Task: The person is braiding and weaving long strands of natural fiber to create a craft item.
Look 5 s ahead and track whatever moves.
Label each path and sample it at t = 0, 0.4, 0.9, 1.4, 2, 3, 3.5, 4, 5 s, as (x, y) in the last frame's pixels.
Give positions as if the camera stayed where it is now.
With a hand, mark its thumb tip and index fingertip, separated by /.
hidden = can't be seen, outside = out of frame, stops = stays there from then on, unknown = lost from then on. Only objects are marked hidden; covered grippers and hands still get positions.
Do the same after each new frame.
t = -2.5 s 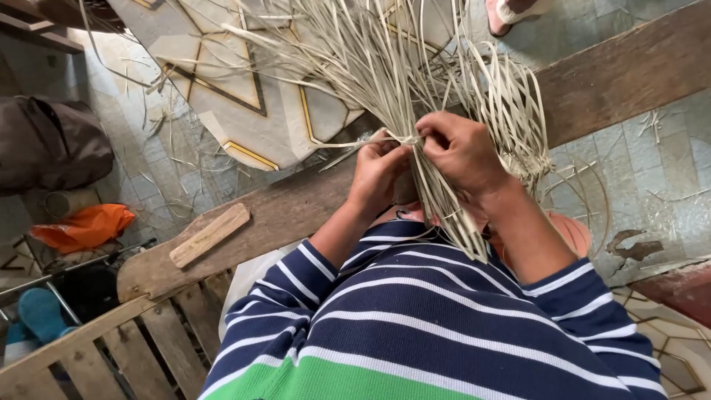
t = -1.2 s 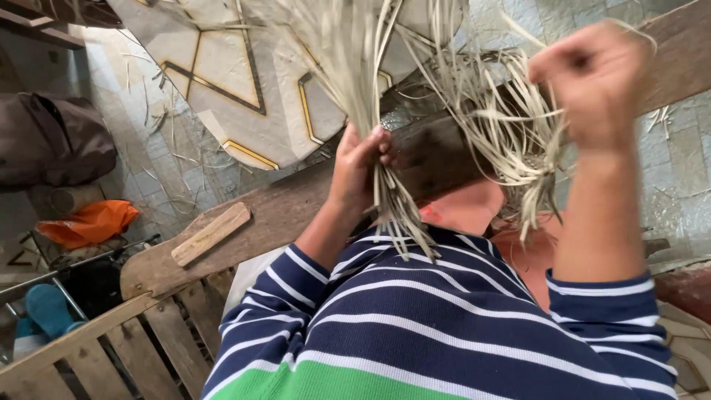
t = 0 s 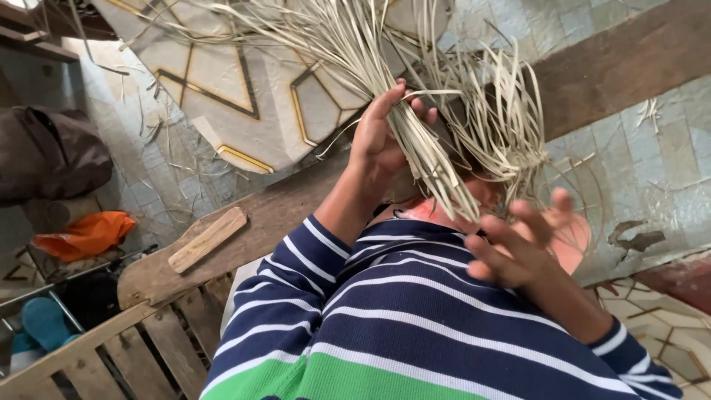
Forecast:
bundle of long pale fiber strips: (369, 72) (384, 73) (378, 69) (358, 59) (366, 73) (374, 90) (376, 91) (364, 70) (394, 89)
short fiber tying strip: hidden (370, 126) (434, 92) (398, 87) (404, 110) (347, 155) (354, 152) (350, 155) hidden
left hand: (403, 90)/(403, 85) (420, 95)/(416, 90) (407, 84)/(407, 73) (376, 76)/(383, 63) (386, 96)/(393, 82) (375, 109)/(399, 145) (397, 112)/(410, 130) (401, 115)/(410, 133) (368, 109)/(405, 143)
right hand: (474, 267)/(485, 234) (466, 243)/(477, 186) (491, 218)/(482, 195) (461, 215)/(457, 208) (475, 185)/(462, 182) (415, 124)/(407, 121) (410, 124)/(405, 119) (361, 132)/(374, 128) (400, 105)/(390, 108)

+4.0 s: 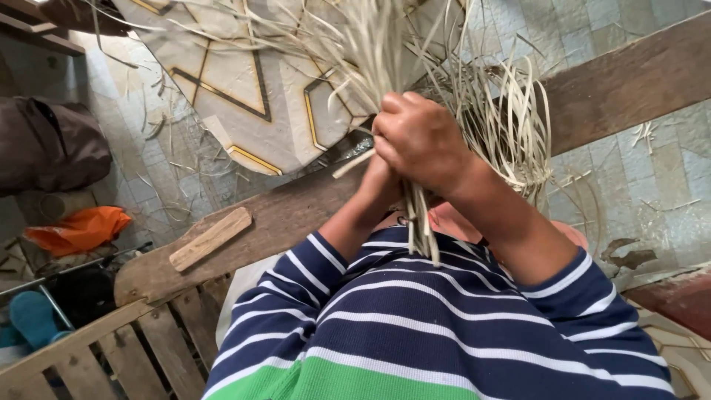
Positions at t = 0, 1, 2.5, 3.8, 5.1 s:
bundle of long pale fiber strips: (380, 78) (412, 97) (384, 90) (398, 96) (407, 89)
short fiber tying strip: (361, 160) hidden (388, 131) (405, 130) (418, 131)
left hand: (413, 123)/(421, 140) (384, 116)/(420, 150) (371, 132)/(366, 136) (397, 134)/(389, 146) (418, 136)/(415, 130)
right hand: (374, 137)/(387, 134) (412, 113)/(402, 115) (400, 130)/(399, 129) (400, 139)/(395, 138) (419, 132)/(418, 131)

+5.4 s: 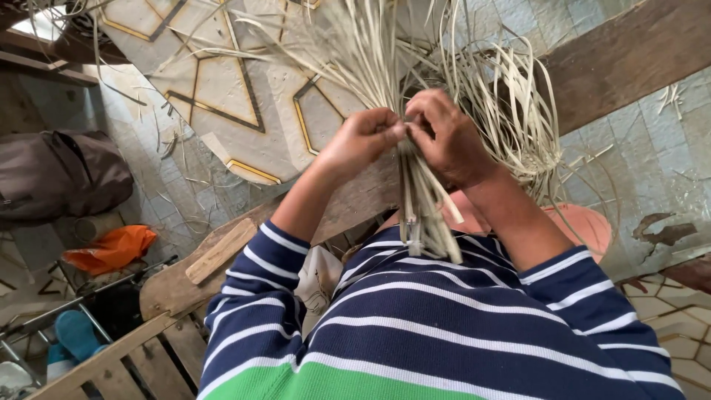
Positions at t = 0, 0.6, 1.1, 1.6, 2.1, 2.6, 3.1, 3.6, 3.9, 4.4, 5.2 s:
bundle of long pale fiber strips: (381, 89) (389, 89) (388, 94) (377, 91) (372, 94) (372, 87) (363, 88) (361, 90) (360, 90) (361, 91) (369, 94)
short fiber tying strip: (404, 127) (407, 130) (404, 133) (403, 130) (386, 146) (387, 134) (386, 136) (386, 137) (386, 142) (391, 145) (394, 145)
left hand: (404, 129)/(402, 129) (402, 122)/(395, 132) (382, 133)/(379, 135) (396, 147)/(399, 137) (385, 138)/(387, 144) (395, 142)/(395, 138) (385, 141)/(382, 146) (385, 145)/(382, 148) (385, 145)/(384, 150) (387, 149)/(391, 145) (387, 153)/(387, 142)
right hand: (409, 124)/(408, 118) (423, 110)/(420, 97) (429, 138)/(425, 138) (403, 125)/(393, 128) (392, 144)/(393, 143) (390, 130)/(387, 130) (389, 151)/(388, 151) (388, 150)/(386, 150) (388, 151)/(386, 151) (394, 146)/(392, 150) (394, 146)/(399, 148)

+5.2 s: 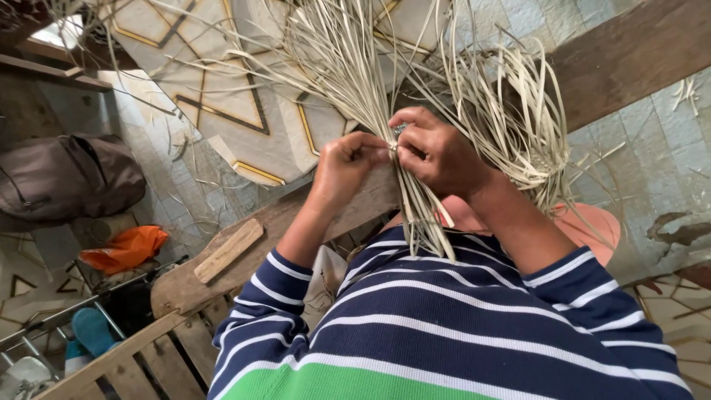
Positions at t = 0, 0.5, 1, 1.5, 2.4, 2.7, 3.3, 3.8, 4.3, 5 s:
bundle of long pale fiber strips: (367, 98) (353, 95) (343, 64) (339, 73) (346, 69) stops
short fiber tying strip: (393, 147) (391, 140) (389, 135) (388, 130) (388, 123) stops
thin loose fiber strand: hidden hidden (460, 162) (584, 211) hidden hidden hidden (699, 222) outside (662, 216)
left hand: (387, 155)/(388, 144) (384, 112)/(383, 117) (390, 93)/(382, 101) (384, 102)/(381, 113) (648, 327)/(696, 286) (614, 295)/(644, 291) (547, 269)/(544, 274) (545, 231)/(541, 226) (397, 97)/(396, 107) (585, 221)/(604, 223)
right hand: (395, 148)/(399, 150) (415, 150)/(415, 147) (447, 222)/(469, 209) (699, 257)/outside (617, 300)/(619, 291) (644, 300)/(643, 299) outside (665, 272)/(651, 253) (710, 244)/(699, 236) (647, 245)/(643, 231)

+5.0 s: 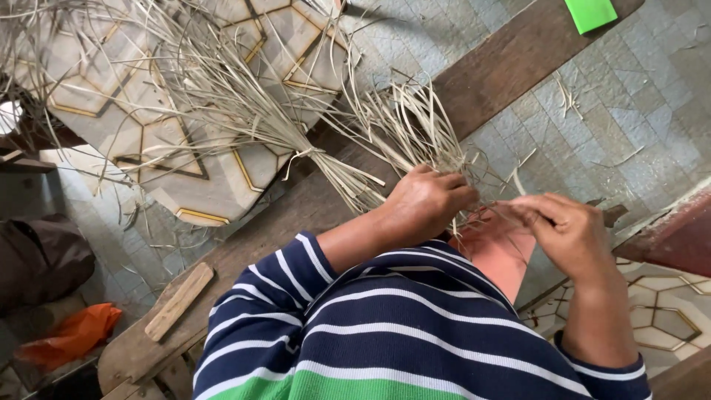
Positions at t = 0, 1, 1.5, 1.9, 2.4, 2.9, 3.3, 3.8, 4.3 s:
partly woven fiber piece with loose strands: (424, 139) (424, 139) (428, 138) (430, 144) (435, 135) (420, 155) (417, 160) (419, 154) (430, 146)
left hand: (462, 200)/(475, 198) (445, 201)/(444, 194) (450, 181)/(440, 168) (437, 174)/(431, 162) (487, 173)/(461, 162) (417, 24)/(414, 13) (364, 102)/(345, 128) (399, 119)/(365, 140) (464, 52)/(466, 35)
right hand: (514, 211)/(510, 201) (482, 199)/(476, 183) (481, 186)/(480, 186) (481, 205)/(479, 196) (432, 210)/(439, 211) (414, 218)/(412, 218) (412, 222)/(420, 222) (438, 198)/(439, 196) (430, 205)/(428, 197)

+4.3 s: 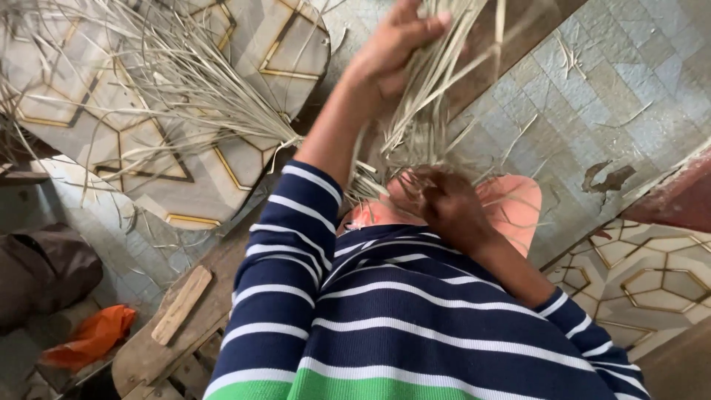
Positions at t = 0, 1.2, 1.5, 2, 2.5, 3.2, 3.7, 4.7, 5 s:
partly woven fiber piece with loose strands: (420, 128) (420, 137) (420, 139) (417, 144) (420, 145) (424, 142) (423, 141) (425, 142) (412, 136)
left hand: (446, 24)/(448, 3) (395, 162)/(397, 145) (404, 152)/(392, 153) (403, 159)/(383, 160) (404, 155)/(385, 156) (419, 156)/(411, 154) (420, 167)/(415, 140) (419, 151)/(417, 93) (425, 174)/(424, 165)
right hand: (421, 193)/(419, 184) (413, 189)/(416, 189) (411, 190)/(416, 193) (444, 201)/(439, 203) (444, 165)/(447, 169) (421, 195)/(422, 197) (418, 196)/(418, 198) (438, 154)/(435, 154) (427, 146)/(429, 144)

